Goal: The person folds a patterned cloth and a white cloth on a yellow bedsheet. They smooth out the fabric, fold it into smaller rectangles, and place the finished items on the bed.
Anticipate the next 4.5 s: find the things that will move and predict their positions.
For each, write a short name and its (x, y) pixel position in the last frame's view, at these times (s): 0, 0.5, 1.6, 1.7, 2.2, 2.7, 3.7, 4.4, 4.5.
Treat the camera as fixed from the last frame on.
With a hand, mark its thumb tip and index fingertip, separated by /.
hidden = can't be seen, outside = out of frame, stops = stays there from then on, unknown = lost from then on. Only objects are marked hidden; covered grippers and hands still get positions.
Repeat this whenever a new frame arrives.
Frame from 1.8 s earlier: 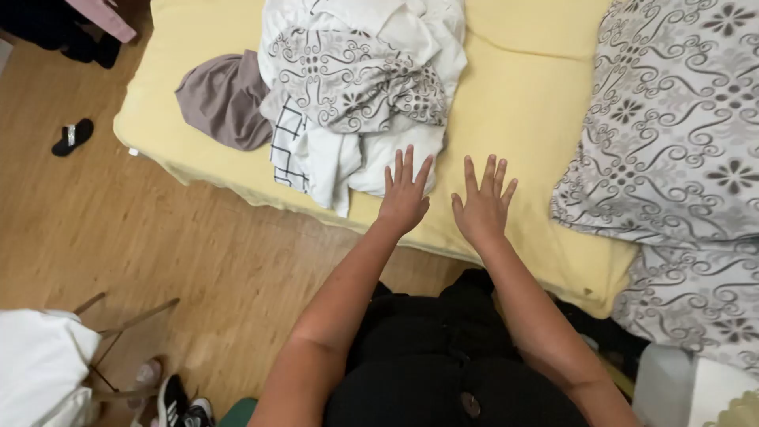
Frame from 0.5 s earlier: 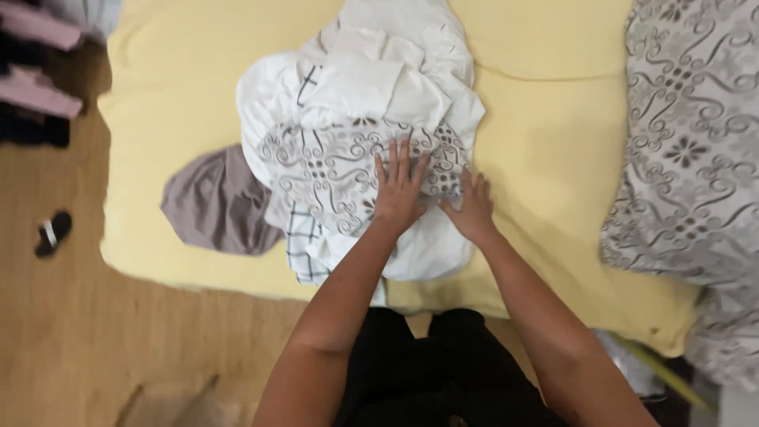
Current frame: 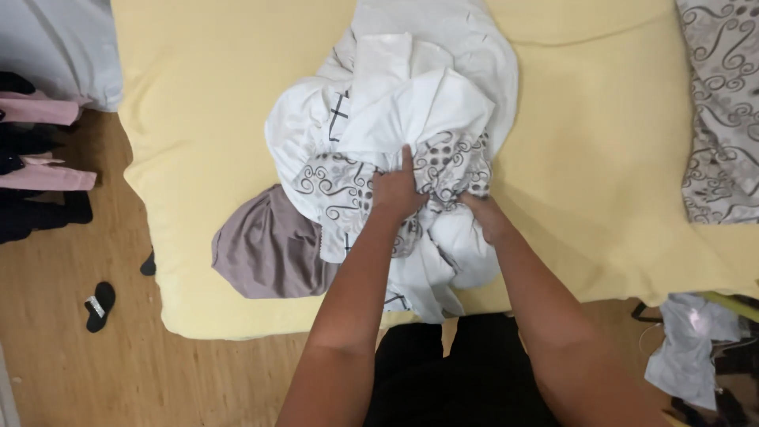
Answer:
grey swirl-patterned pillowcase: (391, 190) (293, 185) (401, 263) (434, 264) (582, 226) (612, 270) (673, 271) (731, 266) (729, 247)
pile of white and checked linens: (391, 136) (293, 147) (291, 202) stops
left hand: (425, 201)/(399, 141) (310, 220)/(295, 201) (466, 257)/(452, 217) (478, 272)/(454, 212) (531, 269)/(549, 250) (597, 227)/(602, 212) (582, 189)/(589, 174) (685, 180)/(707, 153) (681, 172)/(705, 139)
right hand: (458, 194)/(457, 184) (332, 194)/(314, 186) (448, 228)/(436, 212) (472, 225)/(456, 208) (581, 203)/(560, 191) (619, 253)/(615, 210) (702, 207)/(701, 195) (696, 176)/(714, 152) (710, 146)/(713, 125)

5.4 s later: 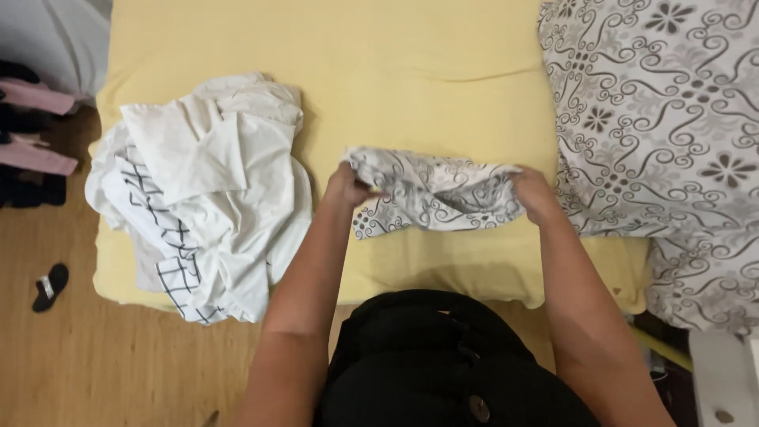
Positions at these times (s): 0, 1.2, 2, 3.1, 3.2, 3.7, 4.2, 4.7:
grey swirl-patterned pillowcase: (436, 193) (428, 181) (439, 186) (432, 163) (429, 153) (449, 60) (453, 121) (458, 128)
left hand: (349, 157)/(371, 153) (356, 164)/(354, 147) (364, 157)/(367, 171) (363, 218)/(363, 209) (370, 184)/(376, 182) (314, 134)/(327, 132) (353, 215)/(358, 206) (360, 212)/(356, 210)
right hand: (510, 174)/(504, 169) (514, 200)/(520, 194) (543, 177)/(538, 180) (529, 220)/(515, 204) (529, 192)/(515, 175) (608, 103)/(602, 88) (546, 221)/(536, 208) (534, 231)/(545, 229)

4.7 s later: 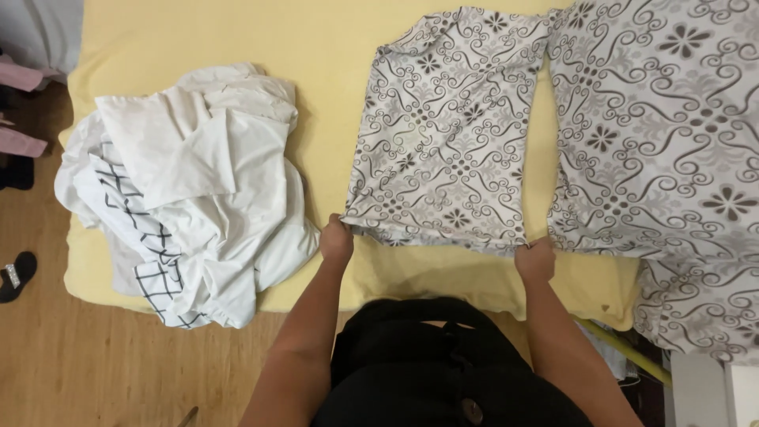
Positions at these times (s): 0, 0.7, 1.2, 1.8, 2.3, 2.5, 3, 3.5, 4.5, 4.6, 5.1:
grey swirl-patterned pillowcase: (448, 136) (464, 90) (449, 143) (425, 126) (399, 180) (425, 146) (434, 132) (430, 151) (435, 160) stops
left hand: (345, 223)/(341, 220) (315, 150)/(324, 128) (353, 232)/(357, 224) (439, 228)/(441, 196) (392, 110)/(415, 113) (316, 97)/(322, 78) (371, 236)/(362, 229) (392, 241)/(388, 242) (359, 227)/(355, 234) (364, 228)/(358, 234) (360, 228)/(353, 229)
right hand: (523, 245)/(534, 244) (584, 171)/(575, 147) (544, 243)/(534, 234) (445, 229)/(445, 190) (460, 201)/(447, 194) (509, 140)/(537, 119) (462, 237)/(469, 213) (430, 234)/(431, 213) (477, 247)/(485, 243) (467, 251)/(489, 237) (465, 253)/(473, 253)

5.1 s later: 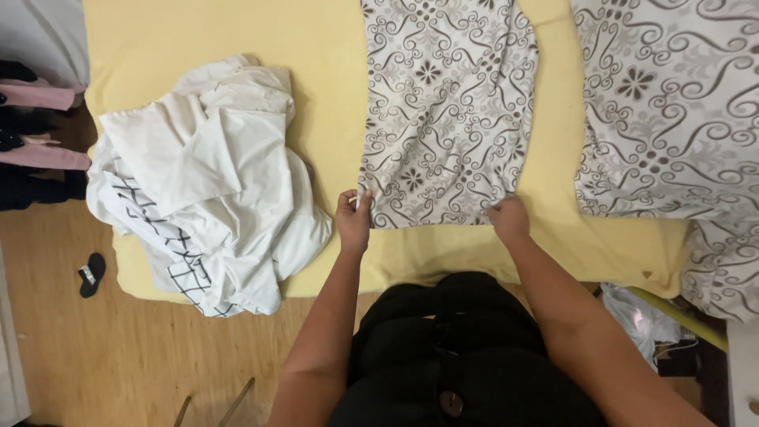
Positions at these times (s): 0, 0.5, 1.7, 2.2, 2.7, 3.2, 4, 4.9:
grey swirl-patterned pillowcase: (446, 113) (444, 65) (438, 112) (445, 30) (425, 124) (441, 139) (440, 129) (417, 154)
left hand: (368, 193)/(362, 195) (363, 127)/(360, 135) (356, 221)/(360, 220) (296, 107)/(319, 93) (355, 209)/(360, 215) (369, 224)/(376, 223) (384, 176)/(382, 182) (346, 163)/(347, 175)
right hand: (486, 210)/(494, 210) (553, 68)/(544, 64) (545, 211)/(544, 208) (599, 50)/(591, 43) (550, 190)/(553, 179) (592, 220)/(592, 222) (541, 165)/(535, 164) (499, 136)/(491, 133)

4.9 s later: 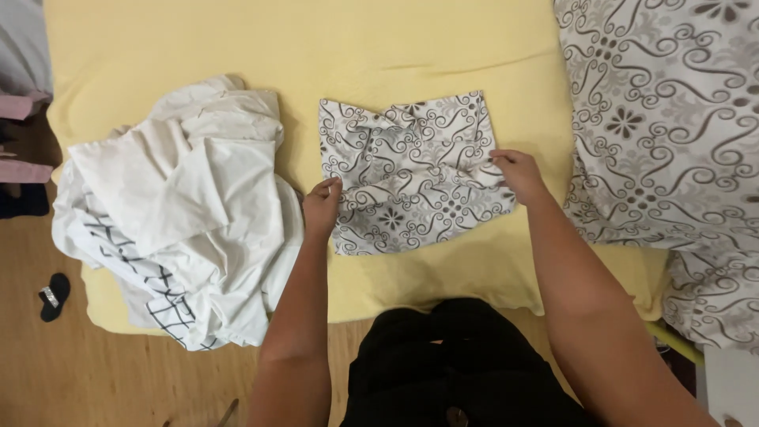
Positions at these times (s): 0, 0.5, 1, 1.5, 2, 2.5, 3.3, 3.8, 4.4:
grey swirl-patterned pillowcase: (413, 176) (402, 177) (402, 177) (387, 195) (396, 218) (398, 219) (393, 225) (423, 239) (425, 233)
left hand: (339, 183)/(339, 195) (340, 180)/(341, 201) (345, 191)/(345, 210) (429, 209)/(439, 192) (452, 242)/(443, 236) (449, 238)/(444, 230) (452, 234)/(455, 223) (428, 208)/(428, 207) (435, 207)/(429, 190)
right hand: (497, 159)/(488, 155) (471, 164)/(473, 164) (469, 149)/(466, 147) (459, 227)/(450, 215) (473, 249)/(471, 238) (460, 250)/(460, 241) (469, 236)/(478, 223) (490, 233)/(490, 218) (494, 235)/(492, 222)

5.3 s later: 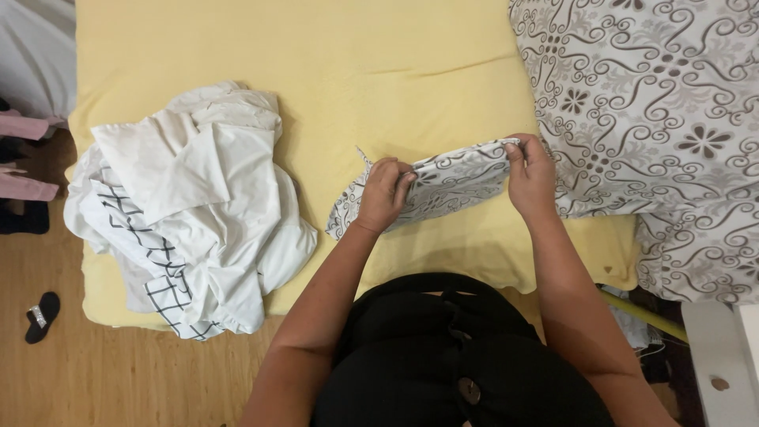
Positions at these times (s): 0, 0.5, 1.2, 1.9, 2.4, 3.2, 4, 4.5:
grey swirl-patterned pillowcase: (429, 187) (428, 192) (408, 199) (443, 181) (442, 181) (451, 185) stops
left hand: (413, 176)/(407, 173) (409, 173)/(408, 171) (444, 170)/(440, 167) (420, 178)/(412, 159) (410, 165)/(418, 153) (424, 173)/(426, 163) (418, 173)/(412, 170) (428, 166)/(423, 163)
right hand: (510, 145)/(510, 144) (505, 149)/(502, 153) (444, 188)/(446, 155) (501, 137)/(484, 126) (503, 144)/(493, 133) (519, 142)/(508, 129) (532, 143)/(527, 132) (519, 148)/(499, 134)

